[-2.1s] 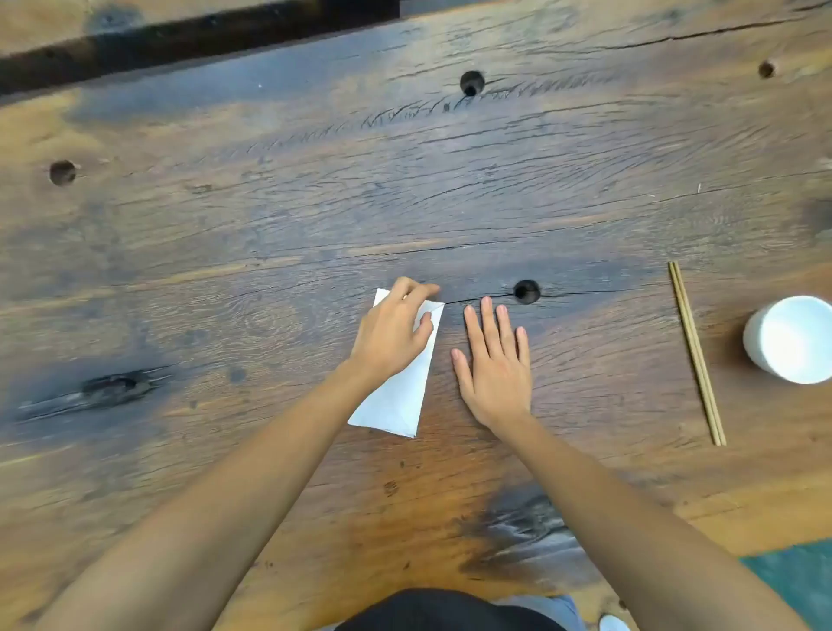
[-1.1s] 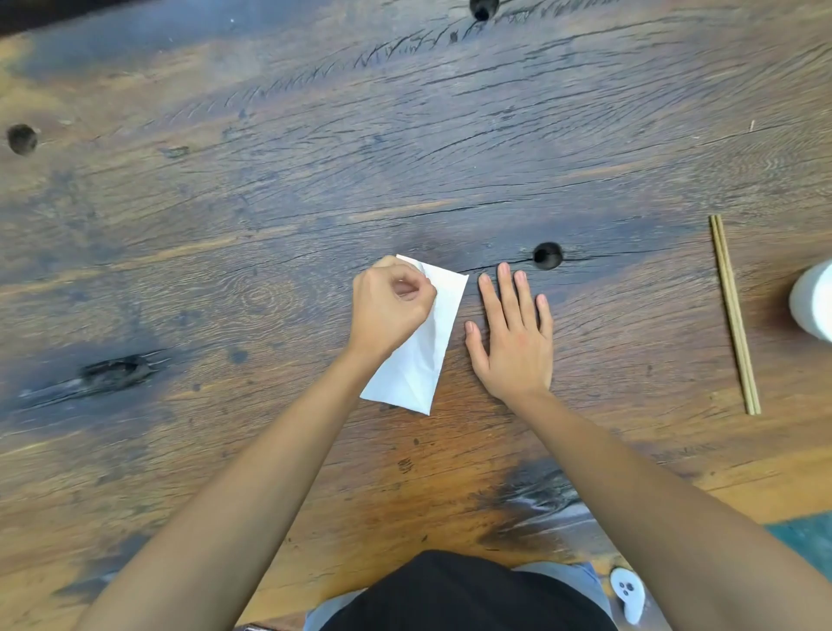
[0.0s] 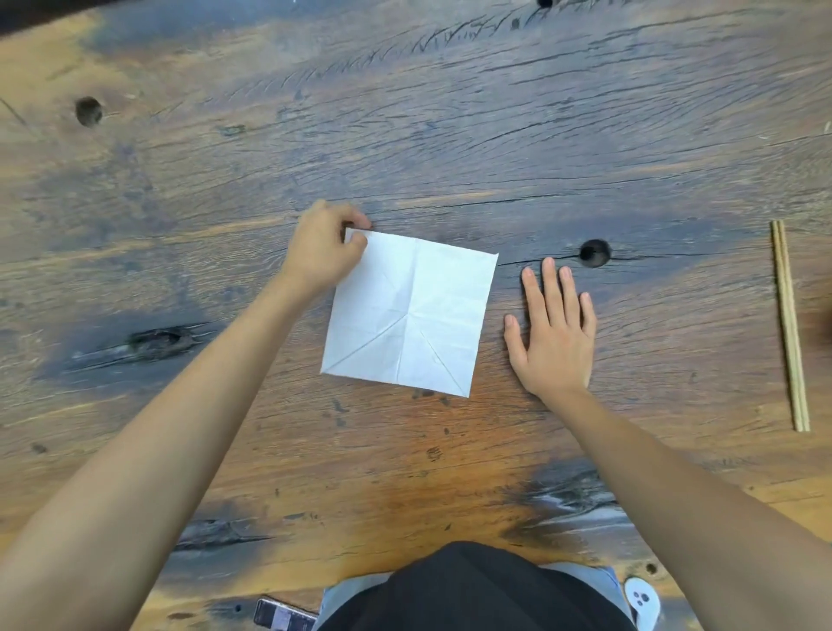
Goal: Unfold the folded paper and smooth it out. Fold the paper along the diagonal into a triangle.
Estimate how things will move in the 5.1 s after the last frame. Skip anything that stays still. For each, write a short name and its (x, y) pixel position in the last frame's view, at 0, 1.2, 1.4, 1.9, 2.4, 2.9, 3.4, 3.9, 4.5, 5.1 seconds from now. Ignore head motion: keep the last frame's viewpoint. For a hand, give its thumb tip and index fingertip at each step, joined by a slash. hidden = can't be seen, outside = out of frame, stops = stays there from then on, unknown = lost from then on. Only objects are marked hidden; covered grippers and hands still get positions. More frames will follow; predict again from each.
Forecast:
white folding paper: (410, 312) (417, 304) (418, 305) (419, 306) (426, 306) (429, 309) (447, 320) (477, 334) (470, 325) (467, 324)
left hand: (352, 236)/(366, 230) (375, 279)/(345, 234) (371, 280)/(331, 238) (384, 307)/(330, 283) (365, 286)/(344, 272) (376, 275)/(348, 258) (399, 316)/(398, 311) (465, 365)/(467, 363) (473, 380)/(474, 378) (476, 381)/(474, 372)
right hand: (518, 314)/(539, 269) (457, 285)/(473, 240) (479, 286)/(504, 239) (487, 356)/(486, 312) (501, 370)/(496, 343) (523, 410)/(504, 373) (522, 417)/(503, 375) (535, 421)/(526, 380) stops

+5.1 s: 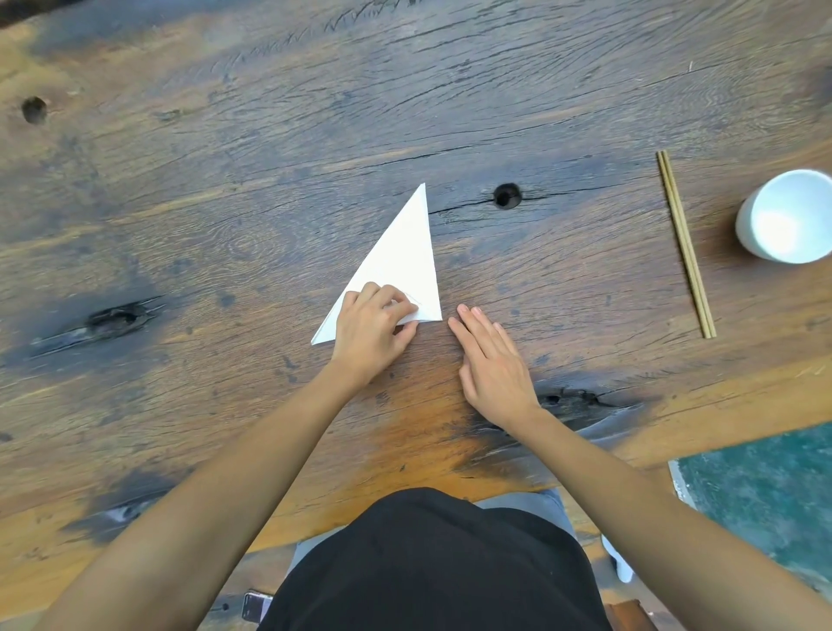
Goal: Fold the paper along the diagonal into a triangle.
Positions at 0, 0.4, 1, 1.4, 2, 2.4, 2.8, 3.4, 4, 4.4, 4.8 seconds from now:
white folding paper: (398, 271) (398, 271) (396, 270) (395, 275) (392, 278) (392, 279) (392, 270) (393, 280) (390, 280) (390, 279) (386, 285)
left hand: (411, 322)/(409, 315) (411, 321)/(410, 314) (414, 324)/(409, 313) (368, 340)/(365, 293) (375, 329)/(359, 284) (398, 321)/(363, 284) (395, 326)/(361, 286) (398, 321)/(363, 285) (397, 320)/(360, 287) (368, 335)/(340, 304) (329, 368)/(312, 333)
right hand: (470, 360)/(459, 318) (465, 360)/(450, 314) (461, 360)/(449, 315) (461, 359)/(448, 317) (462, 357)/(446, 318) (460, 355)/(448, 319) (391, 318)/(365, 287) (431, 215)/(420, 176) (406, 258)/(389, 215) (418, 242)/(406, 196) (411, 241)/(403, 187)

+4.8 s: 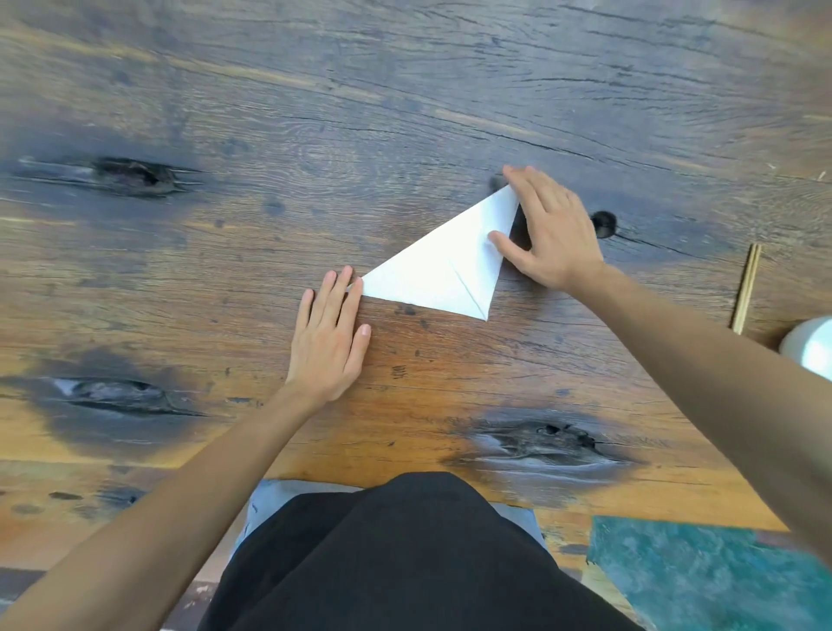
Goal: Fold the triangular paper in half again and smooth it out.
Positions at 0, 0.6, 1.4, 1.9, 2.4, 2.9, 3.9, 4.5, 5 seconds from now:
white folding paper: (452, 263) (448, 267) (418, 274) (422, 276) (421, 275) (420, 276) (420, 283) (424, 284) (433, 285)
left hand: (361, 322)/(354, 279) (359, 321)/(356, 283) (345, 311)/(352, 264) (344, 305)/(354, 270) (345, 302)/(352, 273) (344, 302)/(351, 274) (328, 313)/(351, 285) (323, 318)/(349, 284) (427, 293)/(440, 248)
right hand: (497, 229)/(512, 170) (505, 225)/(511, 211) (406, 301)/(406, 280) (388, 300)/(390, 281) (376, 297)/(381, 285) (366, 298)/(375, 287) (389, 289)/(396, 254) (453, 325)/(465, 283) (451, 306)/(469, 265)

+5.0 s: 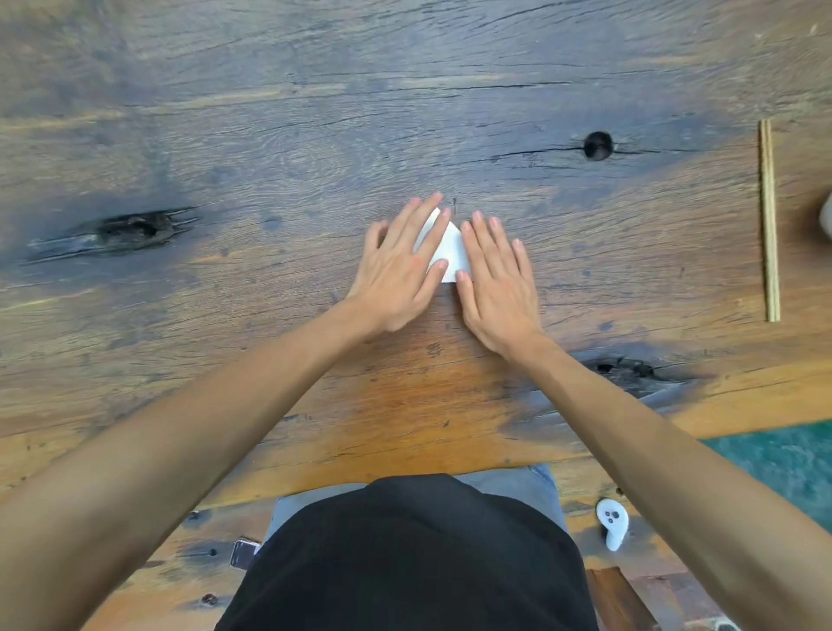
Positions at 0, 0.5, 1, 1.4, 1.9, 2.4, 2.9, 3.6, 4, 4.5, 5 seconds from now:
left hand: (441, 260)/(441, 213) (435, 251)/(431, 204) (440, 250)/(434, 203) (429, 254)/(425, 208) (392, 273)/(388, 227) (426, 247)/(419, 201) (412, 256)/(409, 209) (412, 267)/(394, 233) (419, 260)/(394, 228) (420, 259)/(399, 226) (433, 251)/(427, 243)
right hand: (467, 269)/(474, 223) (470, 277)/(481, 231) (485, 285)/(493, 240) (448, 266)/(449, 221) (486, 295)/(493, 248) (439, 247)/(440, 201) (467, 272)/(470, 226) (471, 256)/(473, 200) (442, 236)/(441, 198) (435, 238)/(436, 225) (443, 245)/(437, 234)

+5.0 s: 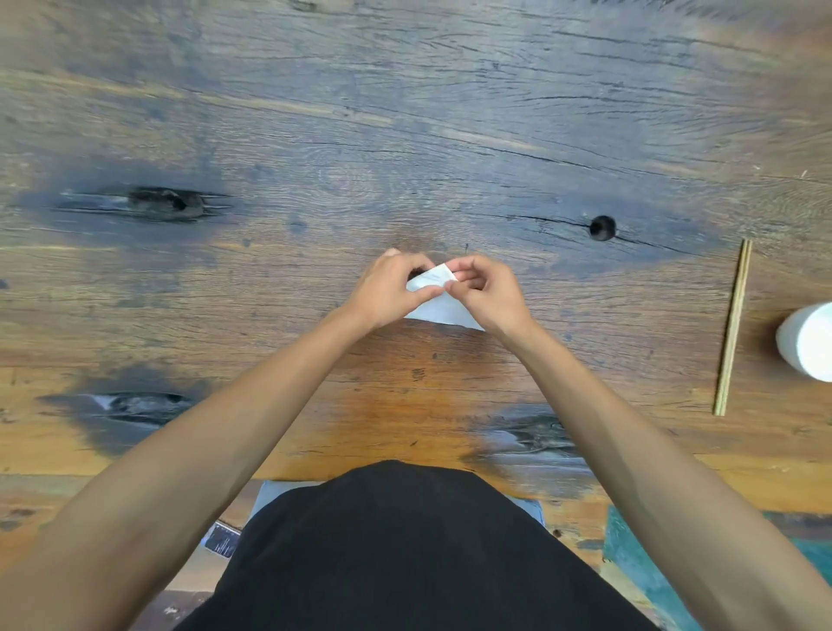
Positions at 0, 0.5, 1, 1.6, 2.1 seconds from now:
white folding paper: (442, 301) (496, 310) (596, 321) (683, 342) (691, 347)
left hand: (439, 289)/(434, 279) (471, 303)/(470, 302) (569, 309)/(569, 304) (681, 299)/(673, 300) (688, 314)/(692, 285)
right hand: (448, 285)/(445, 273) (519, 287)/(523, 287) (614, 343)/(615, 343) (686, 366)/(681, 381) (702, 370)/(697, 367)

